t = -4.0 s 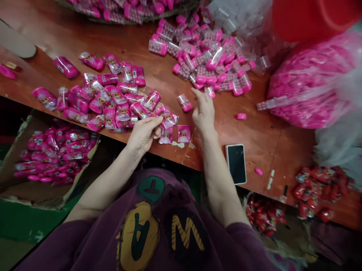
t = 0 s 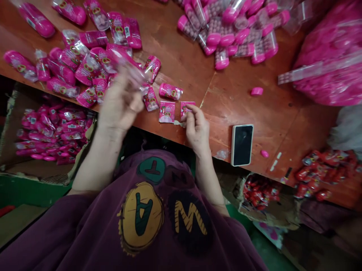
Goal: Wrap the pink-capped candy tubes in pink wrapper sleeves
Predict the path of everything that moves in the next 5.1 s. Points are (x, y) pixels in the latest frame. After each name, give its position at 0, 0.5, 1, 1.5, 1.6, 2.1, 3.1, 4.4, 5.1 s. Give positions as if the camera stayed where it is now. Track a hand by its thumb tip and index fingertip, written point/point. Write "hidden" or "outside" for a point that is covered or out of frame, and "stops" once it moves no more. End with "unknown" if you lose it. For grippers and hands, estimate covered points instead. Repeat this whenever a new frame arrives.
pink-capped candy tube: (127, 65) (67, 19) stops
pink printed wrapper sleeve: (124, 62) (66, 19) stops
pink-capped candy tube: hidden hidden hidden hidden hidden (193, 65) (191, 127) (189, 125) (186, 123)
pink printed wrapper sleeve: (187, 110) (186, 108) (190, 100) (160, 66) (160, 66) (163, 86) (191, 115) (189, 114) (185, 113)
left hand: (123, 68)/(140, 82) (185, 113)/(181, 121) (194, 101)/(187, 112) (171, 72)/(160, 92) (168, 71)/(158, 90) (169, 94)/(161, 107) (194, 106)/(184, 127) (199, 119)/(190, 130) (191, 112)/(182, 127)
right hand: (185, 114)/(182, 107) (186, 118)/(183, 112) (191, 104)/(194, 94) (171, 65)/(164, 58) (172, 52)/(165, 47) (194, 70)/(191, 61) (192, 130)/(197, 117) (190, 132)/(196, 115) (187, 127)/(191, 115)

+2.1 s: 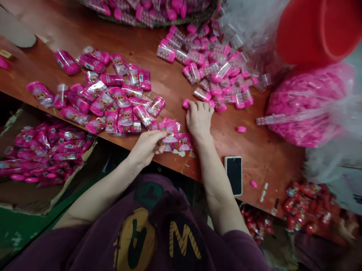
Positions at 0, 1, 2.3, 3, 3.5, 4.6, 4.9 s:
pink-capped candy tube: (190, 105) (191, 164) (189, 161) (185, 158) hidden (177, 160) (176, 160)
pink printed wrapper sleeve: (169, 130) (192, 157) (189, 153) (185, 151) (178, 151) (176, 149) (173, 148)
left hand: (171, 132)/(164, 141) (192, 143)/(182, 160) (195, 155)/(187, 162) (188, 147)/(180, 159) (182, 147)/(177, 160) (179, 145)/(173, 156) (177, 143)/(169, 154)
right hand: (190, 110)/(188, 102) (189, 163)/(193, 150) (187, 164)/(192, 148) (184, 159)/(187, 147) unknown

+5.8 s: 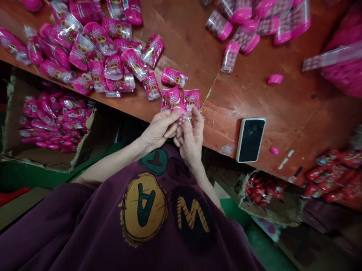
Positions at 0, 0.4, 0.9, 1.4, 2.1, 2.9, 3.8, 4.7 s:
pink-capped candy tube: (180, 115) (181, 112) (144, 69) outside stops
pink printed wrapper sleeve: (175, 101) (178, 101) (142, 66) outside stops
pink-capped candy tube: (230, 57) (230, 57) (230, 57) (230, 57) (230, 57) (230, 57) (230, 57) (199, 105)
pink printed wrapper sleeve: hidden hidden (192, 98) (194, 99) (178, 92) (188, 97) (181, 85) (179, 89)
pink printed wrapper sleeve: hidden hidden hidden hidden (196, 97) (204, 98) stops
left hand: (187, 107)/(182, 121) (188, 103)/(179, 118) (144, 62)/(152, 85) (186, 103)/(185, 109) (179, 89)/(166, 104) (192, 98)/(183, 110) (183, 78)/(173, 91) (177, 81)/(170, 99)
right hand: (187, 119)/(191, 106) (185, 117)/(188, 105) (194, 103)/(197, 88) (194, 103)/(190, 100) (195, 98)/(196, 90) (193, 98)/(197, 89) (195, 77)/(187, 70) (204, 100)/(199, 102)

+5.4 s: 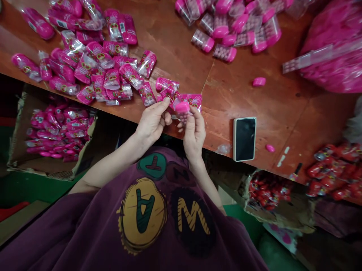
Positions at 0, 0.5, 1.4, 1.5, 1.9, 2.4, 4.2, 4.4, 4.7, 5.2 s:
pink-capped candy tube: (182, 113) (183, 113) (177, 115) (176, 114) (175, 117) (176, 116) hidden (177, 116) stops
left hand: (173, 93)/(168, 108) (171, 93)/(167, 108) (176, 100)/(172, 110) (176, 100)/(172, 109) (172, 96)/(169, 113) (177, 98)/(171, 117) (179, 103)/(174, 117) (179, 99)/(172, 116) (181, 106)/(173, 119) (183, 109)/(175, 121)
right hand: (190, 117)/(187, 107) (182, 119)/(185, 105) (175, 121)/(179, 111) (177, 120)/(179, 111) (177, 120)/(178, 114) (176, 122)/(178, 114) unknown

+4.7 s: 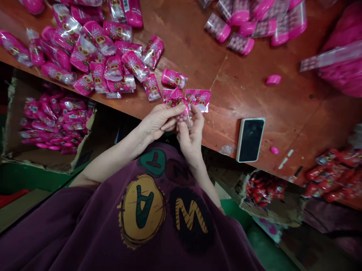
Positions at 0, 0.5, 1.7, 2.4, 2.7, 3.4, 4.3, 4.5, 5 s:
pink printed wrapper sleeve: (178, 99) (182, 103) (177, 107) (178, 105) (176, 104) (175, 106) (182, 111) (181, 110) (176, 109)
left hand: (189, 103)/(180, 118) (192, 107)/(182, 120) (169, 83)/(163, 95) (186, 107)/(176, 121) (183, 107)/(176, 120) (185, 111)/(179, 124) (192, 116)/(181, 129) (192, 118)/(180, 127) (188, 111)/(177, 124)
right hand: (182, 121)/(190, 104) (185, 116)/(187, 103) (186, 123)/(185, 109) (182, 122)/(186, 108) (181, 121)/(183, 107) (182, 122)/(188, 108) (185, 123)/(186, 110) (182, 122)/(183, 111) (180, 125)/(182, 109)

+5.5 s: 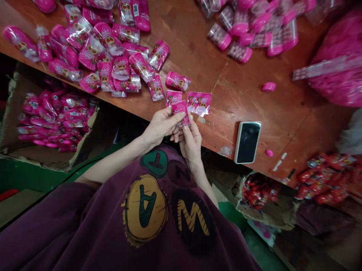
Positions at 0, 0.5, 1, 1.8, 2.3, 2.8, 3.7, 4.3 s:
pink-capped candy tube: (181, 115) (181, 113) (185, 114) (184, 116) (182, 115) (182, 117) (185, 124) (187, 123)
pink printed wrapper sleeve: (180, 113) (180, 110) (185, 112) (184, 115) (182, 115) (182, 117) (185, 124) (187, 124)
left hand: (192, 111)/(183, 120) (191, 109)/(182, 118) (194, 111)/(185, 117) (193, 118)/(188, 114) (189, 109)/(182, 102) (190, 113)/(183, 105) (190, 119)/(188, 112) (178, 120)/(182, 119)
right hand: (183, 125)/(183, 114) (183, 124)/(184, 113) (190, 122)/(185, 127) (188, 124)/(183, 128) (186, 123)/(182, 126) (186, 126)/(182, 127) (188, 129)/(183, 130) (192, 124)/(185, 130)

